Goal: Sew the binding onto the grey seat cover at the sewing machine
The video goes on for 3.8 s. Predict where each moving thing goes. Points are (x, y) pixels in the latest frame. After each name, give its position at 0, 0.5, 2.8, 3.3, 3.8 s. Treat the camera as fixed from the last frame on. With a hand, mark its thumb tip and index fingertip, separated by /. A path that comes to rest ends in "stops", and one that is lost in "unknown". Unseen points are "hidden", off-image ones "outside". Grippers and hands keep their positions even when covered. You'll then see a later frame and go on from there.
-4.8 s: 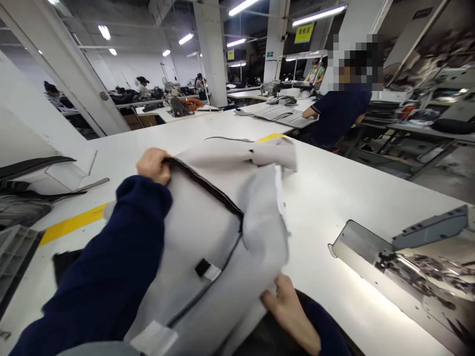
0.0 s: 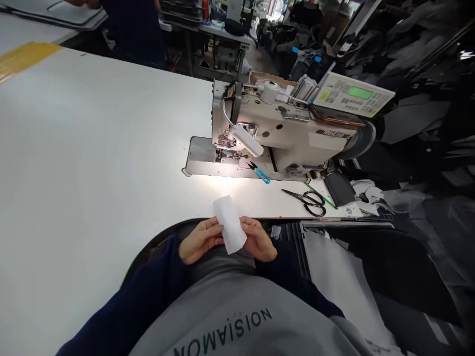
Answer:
white paper tissue: (230, 224) (218, 208) hidden hidden (226, 233)
left hand: (225, 225)/(231, 219) (222, 231)/(226, 208) unknown
right hand: (242, 224)/(238, 229) (220, 222)/(216, 219) unknown

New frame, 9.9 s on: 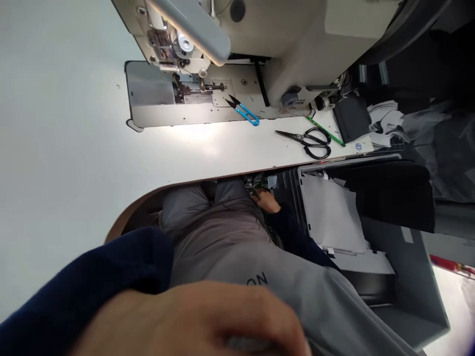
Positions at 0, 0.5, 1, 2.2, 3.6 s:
smartphone in a brown case: hidden hidden outside (150, 178) (149, 174)
right hand: (253, 195)/(252, 188) (418, 0)/outside (384, 50)/(362, 6) (181, 218)/(165, 217) (190, 214)/(179, 212)

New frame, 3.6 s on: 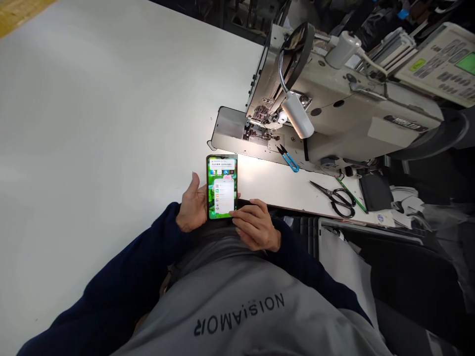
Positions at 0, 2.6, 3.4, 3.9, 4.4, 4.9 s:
right hand: (239, 228)/(233, 223) (268, 309)/(226, 286) (240, 198)/(234, 188) (241, 217)/(233, 214) (241, 219)/(232, 213) (258, 194)/(249, 185)

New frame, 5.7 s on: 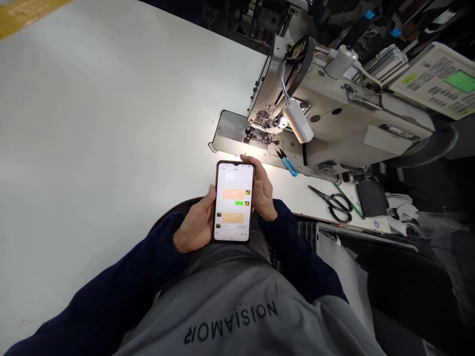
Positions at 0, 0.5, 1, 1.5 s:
left hand: (215, 185)/(242, 187) (212, 184)/(239, 187) (213, 184)/(236, 188) (208, 179)/(227, 179)
right hand: (264, 180)/(247, 157) (265, 184)/(246, 158) (264, 183)/(247, 159) (257, 205)/(256, 193)

